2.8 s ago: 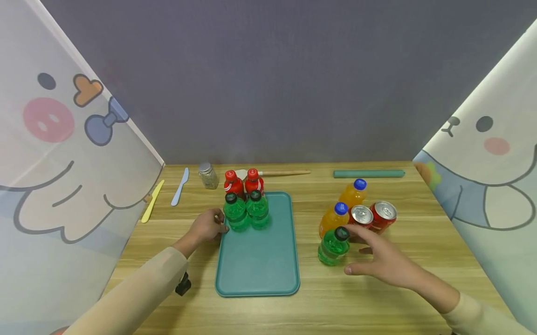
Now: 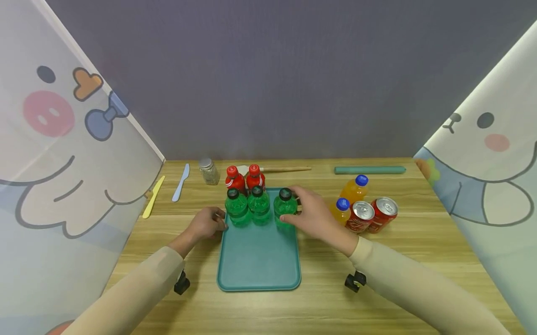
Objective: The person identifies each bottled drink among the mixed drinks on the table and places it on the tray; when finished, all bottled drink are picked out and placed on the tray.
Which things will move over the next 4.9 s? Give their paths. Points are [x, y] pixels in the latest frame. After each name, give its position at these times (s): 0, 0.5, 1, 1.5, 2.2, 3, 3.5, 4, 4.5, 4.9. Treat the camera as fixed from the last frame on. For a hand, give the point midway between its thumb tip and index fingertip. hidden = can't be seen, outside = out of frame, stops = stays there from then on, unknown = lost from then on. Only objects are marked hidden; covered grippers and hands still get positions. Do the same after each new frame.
orange soda bottle with blue cap: [338, 213] [338, 213] [338, 213] [338, 213] [338, 213] [338, 213] [335, 216] [330, 221] [327, 226] [325, 227]
right hand: [283, 204] [280, 202] [279, 202] [282, 201] [328, 190] [349, 210] [344, 213] [336, 217] [331, 225] [328, 225]

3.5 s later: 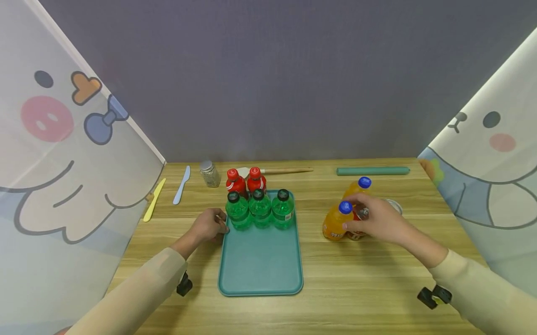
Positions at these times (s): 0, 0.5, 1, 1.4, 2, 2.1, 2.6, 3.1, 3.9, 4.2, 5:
orange soda bottle with blue cap: [337, 221] [332, 226] [329, 230] [327, 231] [296, 226] [288, 228] [253, 234] [238, 237] stops
right hand: [347, 216] [338, 220] [333, 228] [330, 229] [296, 224] [286, 225] [247, 232] [228, 235] [231, 234] [237, 234] [319, 198]

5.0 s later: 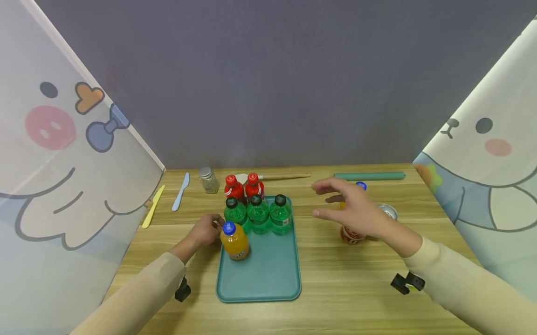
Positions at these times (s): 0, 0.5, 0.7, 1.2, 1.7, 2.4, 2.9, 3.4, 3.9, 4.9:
orange soda bottle with blue cap: [350, 201] [350, 201] [350, 201] [350, 201] [351, 201] [350, 201] [351, 198] [348, 188] [332, 196] [273, 240]
right hand: [315, 202] [364, 183] [368, 185] [362, 193] [359, 193] [359, 195] [360, 191] [357, 180] [338, 190] [270, 238]

